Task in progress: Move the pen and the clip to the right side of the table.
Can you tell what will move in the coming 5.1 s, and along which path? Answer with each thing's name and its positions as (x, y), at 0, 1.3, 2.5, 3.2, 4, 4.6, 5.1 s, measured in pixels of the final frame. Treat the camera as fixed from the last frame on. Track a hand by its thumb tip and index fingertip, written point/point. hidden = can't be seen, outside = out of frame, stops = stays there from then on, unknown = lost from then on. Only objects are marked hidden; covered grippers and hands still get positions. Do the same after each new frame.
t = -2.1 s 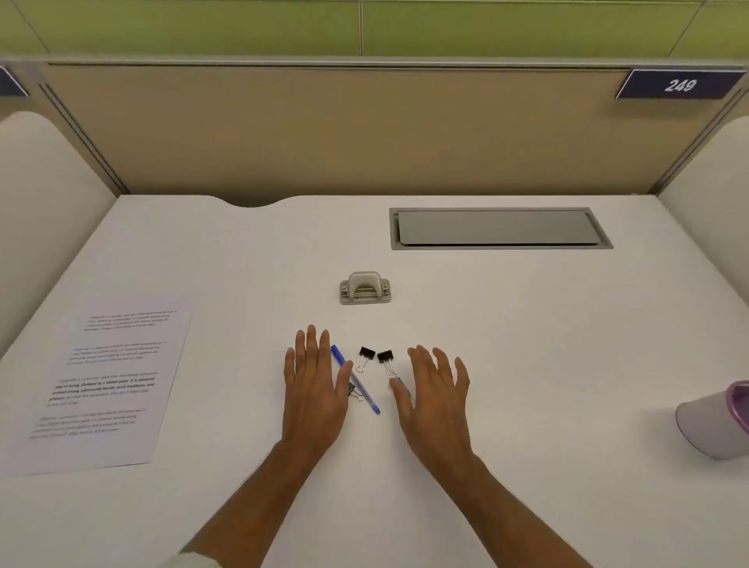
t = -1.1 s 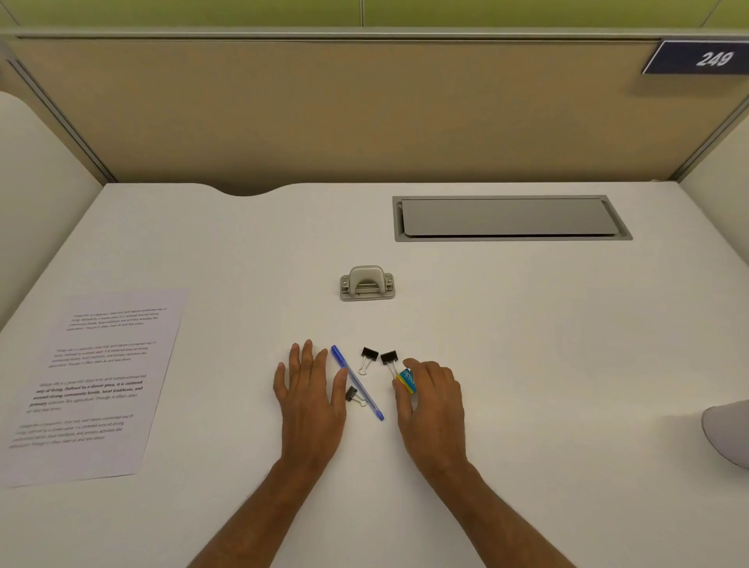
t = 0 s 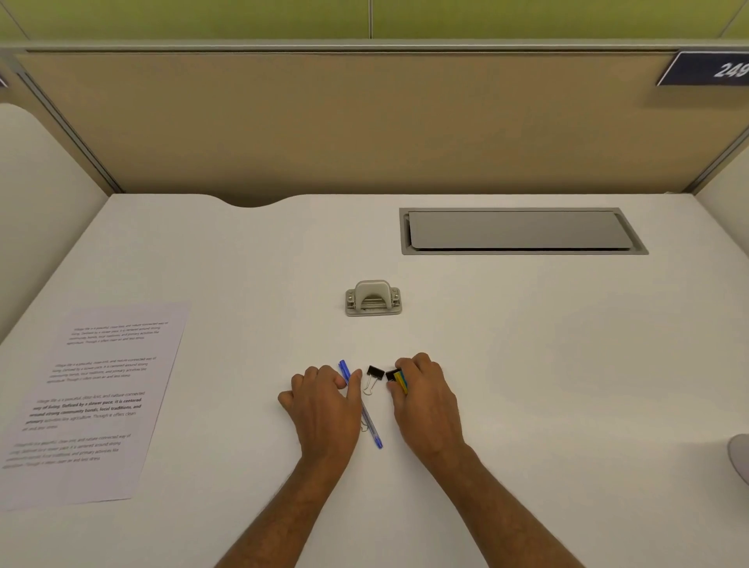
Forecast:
blue ballpoint pen: (362, 405) (357, 406) (531, 322) (613, 294) (589, 313) (610, 322) (639, 327)
black binder clip: (391, 376) (403, 376) (625, 315) (693, 296) (658, 310) stops
blue and yellow eraser: (401, 379) (414, 385) (642, 329) (706, 299) (683, 300) (681, 311) (684, 315)
left hand: (357, 373)/(345, 389) (353, 376)/(345, 393) (525, 302)/(525, 302) (612, 297)/(610, 303) (591, 299)/(586, 308) (613, 303)/(611, 310) (642, 308)/(632, 306)
right hand: (393, 385)/(398, 375) (403, 380)/(407, 367) (627, 320)/(626, 307) (711, 296)/(705, 303) (674, 304)/(675, 301) (682, 317)/(680, 296) outside

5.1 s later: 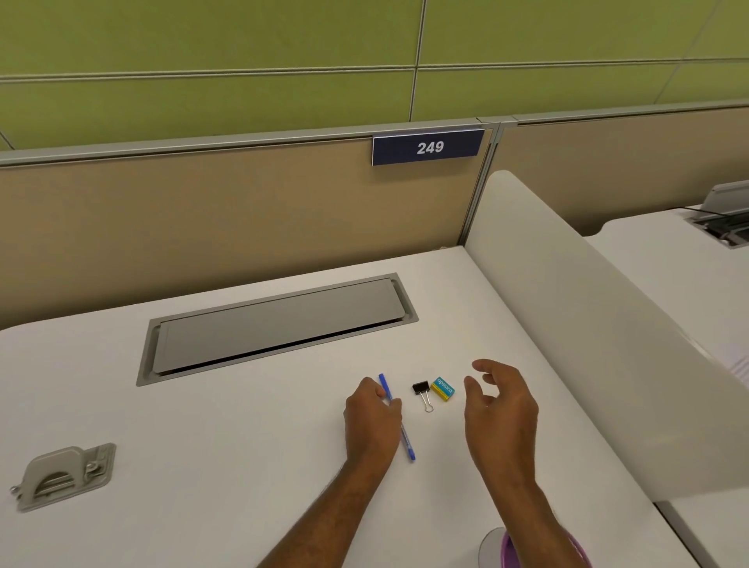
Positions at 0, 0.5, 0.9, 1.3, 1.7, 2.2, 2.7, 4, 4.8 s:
blue ballpoint pen: (398, 418) (408, 405) stops
black binder clip: outside outside outside outside outside outside outside (251, 538) (434, 424)
black binder clip: outside outside outside outside outside outside outside (158, 549) (356, 428)
left hand: (396, 396)/(386, 396) (401, 402)/(388, 406) (255, 496)/(253, 453) outside/(2, 560) outside outside outside outside/(143, 565) (355, 442)/(359, 420)
right hand: (472, 380)/(475, 363) (447, 395)/(450, 378) (302, 477)/(305, 451) (161, 565)/(186, 515) outside outside outside (249, 566)/(241, 523) (430, 427)/(432, 409)

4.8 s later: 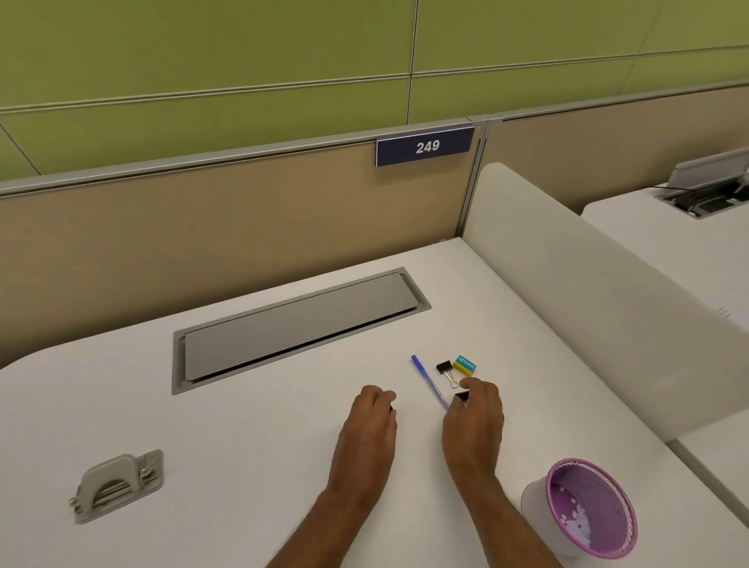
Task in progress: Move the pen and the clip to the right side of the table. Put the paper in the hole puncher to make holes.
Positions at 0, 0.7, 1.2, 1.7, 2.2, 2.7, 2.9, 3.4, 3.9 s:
black binder clip: (392, 409) (405, 400) (413, 394) (434, 383) stops
left hand: (394, 419)/(397, 399) (404, 401)/(402, 367) (399, 412)/(390, 386) (364, 414)/(345, 378) (345, 427)/(326, 391) (293, 464)/(263, 419) (226, 513)/(191, 464) outside outside
right hand: (459, 400)/(459, 383) (406, 390)/(410, 378) (421, 384)/(418, 376) (450, 376)/(439, 378) (448, 390)/(446, 377) (349, 440)/(363, 408) (309, 470)/(328, 430) outside/(189, 515) outside

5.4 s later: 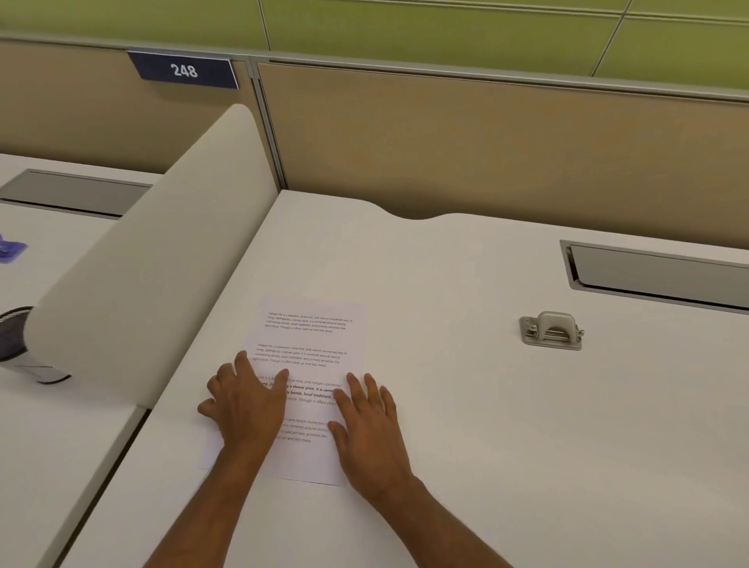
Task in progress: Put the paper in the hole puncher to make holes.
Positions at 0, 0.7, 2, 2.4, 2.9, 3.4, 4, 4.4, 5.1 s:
printed sheet of paper: (293, 386) (293, 386) (298, 389) (293, 387) (306, 390) (362, 401) (512, 404) (564, 413) (565, 420)
left hand: (284, 375)/(242, 362) (281, 356)/(233, 363) (242, 356)/(240, 352) (242, 362)/(239, 352) (254, 363)/(255, 354) (313, 352)/(315, 344) (433, 378)/(429, 368) (504, 432)/(503, 417) (505, 424)/(502, 409)
right hand: (335, 423)/(339, 392) (334, 420)/(336, 395) (334, 420)/(334, 395) (354, 389)/(366, 367) (357, 387)/(348, 386) (407, 409)/(396, 398) (561, 448)/(554, 431) (601, 465)/(604, 453) (664, 469)/(667, 449)

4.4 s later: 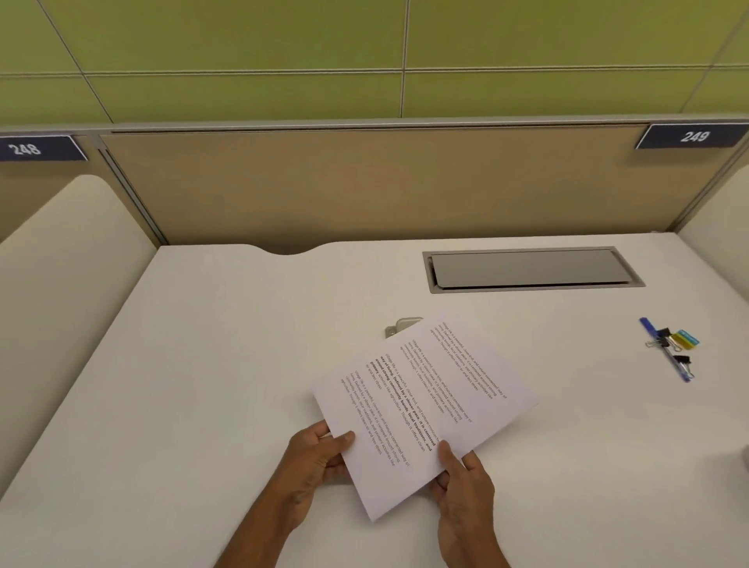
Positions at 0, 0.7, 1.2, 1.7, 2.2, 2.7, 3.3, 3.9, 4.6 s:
left hand: (353, 439)/(357, 425) (357, 431)/(360, 417) (355, 427)/(358, 414) (352, 410)/(353, 402) (352, 406)/(353, 394) (353, 405)/(353, 393) (357, 406)/(357, 396) (357, 412)/(360, 404) (354, 400)/(358, 393)
right hand: (438, 448)/(441, 436) (490, 438)/(496, 420) (507, 448)/(512, 428) (500, 445)/(507, 429) (499, 442)/(506, 425) (499, 440)/(505, 424) (502, 435)/(510, 419) (504, 431)/(510, 414) (497, 421)/(504, 407)

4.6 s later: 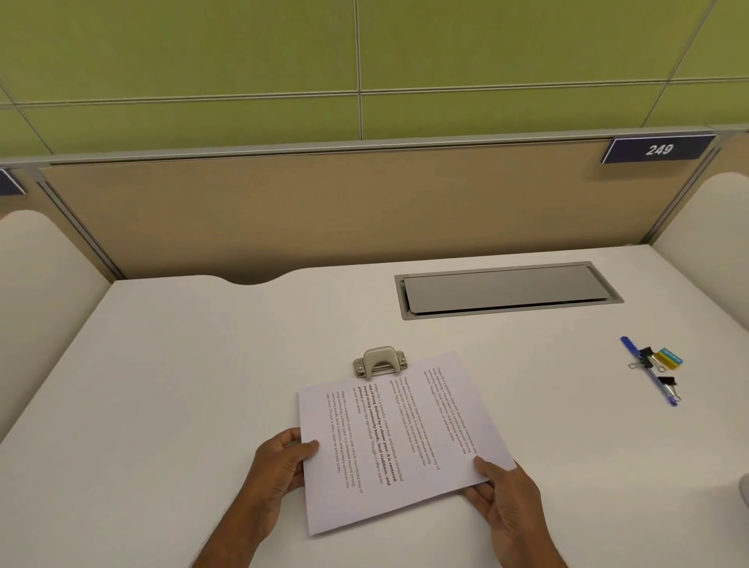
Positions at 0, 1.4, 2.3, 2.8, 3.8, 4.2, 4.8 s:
grey metal hole puncher: (380, 362) (380, 362) (380, 362) (380, 362) (368, 369) stops
left hand: (316, 448)/(320, 439) (315, 435)/(314, 421) (340, 442)/(330, 420) (365, 415)/(349, 381) (354, 402)/(338, 384) stops
right hand: (473, 464)/(481, 445) (481, 448)/(486, 439) (481, 440)/(501, 426) (400, 351)/(402, 344) (351, 327)/(352, 314) (351, 330)/(352, 315) (348, 333)/(354, 311)

